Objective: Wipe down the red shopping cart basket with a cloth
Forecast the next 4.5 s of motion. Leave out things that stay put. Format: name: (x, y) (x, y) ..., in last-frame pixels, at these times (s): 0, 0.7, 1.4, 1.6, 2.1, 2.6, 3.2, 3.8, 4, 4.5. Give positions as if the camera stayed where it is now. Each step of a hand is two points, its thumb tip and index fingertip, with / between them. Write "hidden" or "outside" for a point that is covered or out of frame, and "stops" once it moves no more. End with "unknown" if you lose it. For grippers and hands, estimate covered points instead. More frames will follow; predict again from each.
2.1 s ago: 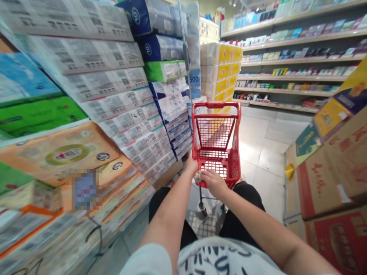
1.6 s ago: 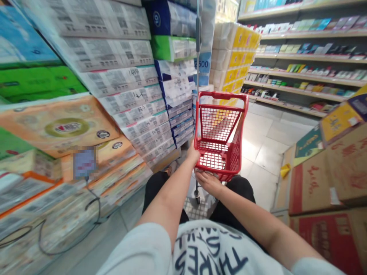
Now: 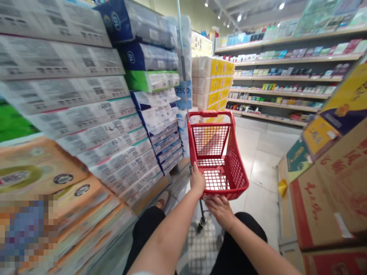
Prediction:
red shopping cart: (217, 158) (224, 152) (228, 141) (232, 138) (239, 138) (239, 139) (240, 139) (239, 138) (238, 138) (235, 140)
small whitish cloth: (205, 199) (217, 179) (222, 168) (223, 165) (225, 164) (226, 167) (231, 165) (230, 165) (230, 163) (226, 169)
left hand: (200, 173)/(194, 162) (208, 160)/(204, 151) (216, 162)/(220, 159) (219, 160)/(223, 155) (222, 158)/(224, 155) (223, 158)/(225, 155) (224, 166)/(231, 157) stops
right hand: (209, 207)/(204, 204) (218, 186)/(215, 184) (224, 172)/(220, 169) (226, 169)/(221, 167) (226, 169)/(222, 167) (229, 170)/(225, 168) (231, 168)/(227, 166) (232, 168)/(229, 167) (233, 168)/(229, 165) (230, 170)/(225, 167)

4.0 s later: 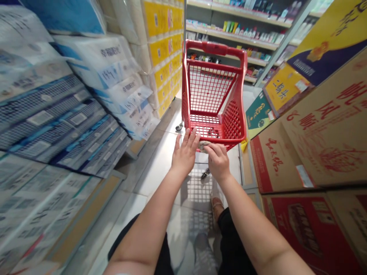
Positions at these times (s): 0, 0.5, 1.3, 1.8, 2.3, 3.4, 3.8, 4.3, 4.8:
red shopping cart: (214, 103) (210, 107) (206, 107) (205, 107) (204, 107) (204, 105) (203, 105) (202, 104) (200, 103)
small whitish cloth: (203, 145) (199, 154) (201, 151) (197, 154) stops
left hand: (192, 150)/(200, 133) (192, 152)/(202, 137) (192, 152)/(201, 138) (191, 151)/(198, 138) (191, 151)/(194, 136) (189, 152)/(194, 137) (189, 151)/(194, 137) (186, 150)/(192, 136) (182, 148)/(186, 133)
right hand: (209, 152)/(202, 149) (204, 155)/(197, 152) (206, 156)/(200, 152) (201, 155)/(194, 152) (200, 156)/(193, 152) (201, 158)/(194, 155) (203, 157)/(197, 154) (207, 156)/(200, 152) (207, 156)/(200, 153)

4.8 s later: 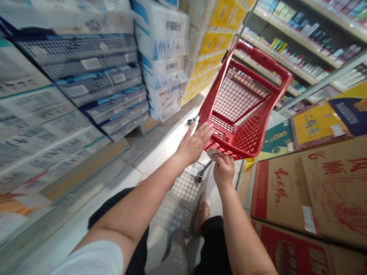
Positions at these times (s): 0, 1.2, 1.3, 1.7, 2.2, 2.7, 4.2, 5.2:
left hand: (204, 143)/(214, 130) (209, 146)/(221, 137) stops

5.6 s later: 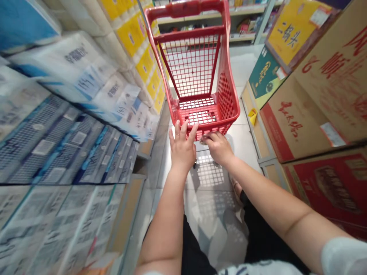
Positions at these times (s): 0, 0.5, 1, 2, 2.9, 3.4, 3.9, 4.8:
small whitish cloth: (204, 140) (205, 137) (205, 137) (204, 138) (203, 140) (199, 135) (201, 141) (199, 134)
left hand: (191, 142)/(197, 124) (200, 139)/(197, 124) (199, 137)/(193, 124) (201, 135)/(194, 119) (199, 138)/(193, 121) (199, 139)/(193, 123) unknown

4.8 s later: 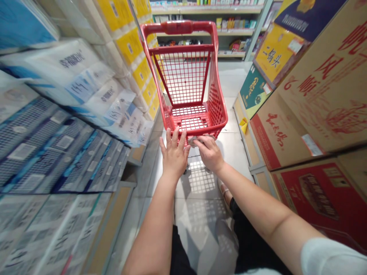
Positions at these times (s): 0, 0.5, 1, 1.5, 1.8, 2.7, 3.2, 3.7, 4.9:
red shopping cart: (187, 90) (187, 90) (188, 90) (188, 89) (188, 89) (188, 91) (187, 91) (187, 91) (180, 95)
small whitish cloth: (192, 141) (189, 141) (190, 143) (191, 140) (193, 139) (198, 139) (197, 140) (200, 142) (205, 138)
right hand: (199, 146)/(192, 141) (193, 148)/(186, 142) (192, 149)/(185, 146) (196, 147)/(189, 143) (200, 144)/(192, 140) (204, 143)/(196, 140) (205, 143)/(197, 141) (206, 143)/(198, 142) (202, 145)/(194, 144)

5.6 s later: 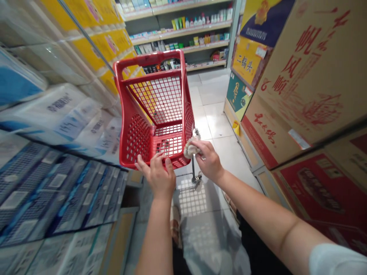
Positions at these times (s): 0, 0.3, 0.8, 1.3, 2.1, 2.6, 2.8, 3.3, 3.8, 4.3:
red shopping cart: (158, 118) (151, 124) (147, 126) (147, 126) (154, 125) (154, 125) (153, 127) (152, 127) (151, 127) (155, 128)
small whitish cloth: (192, 147) (181, 166) (171, 173) (177, 172) (174, 180) (169, 179) (170, 183) (166, 182) (152, 179) (166, 155)
left hand: (167, 160)/(168, 157) (150, 169)/(156, 164) (153, 172)/(154, 164) (163, 170)/(167, 177) (155, 174)/(161, 180) (152, 176)/(159, 181) (151, 177)/(160, 182) (146, 183)/(155, 187) (141, 189)/(153, 190) (135, 196)/(148, 197)
right hand: (198, 154)/(190, 146) (186, 167)/(179, 167) (178, 175)/(172, 173) (181, 173)/(177, 175) (176, 178)/(172, 179) (174, 180)/(167, 179) (173, 181)/(169, 182) (172, 183)/(164, 182) (163, 183)/(152, 179) (176, 158)/(166, 148)

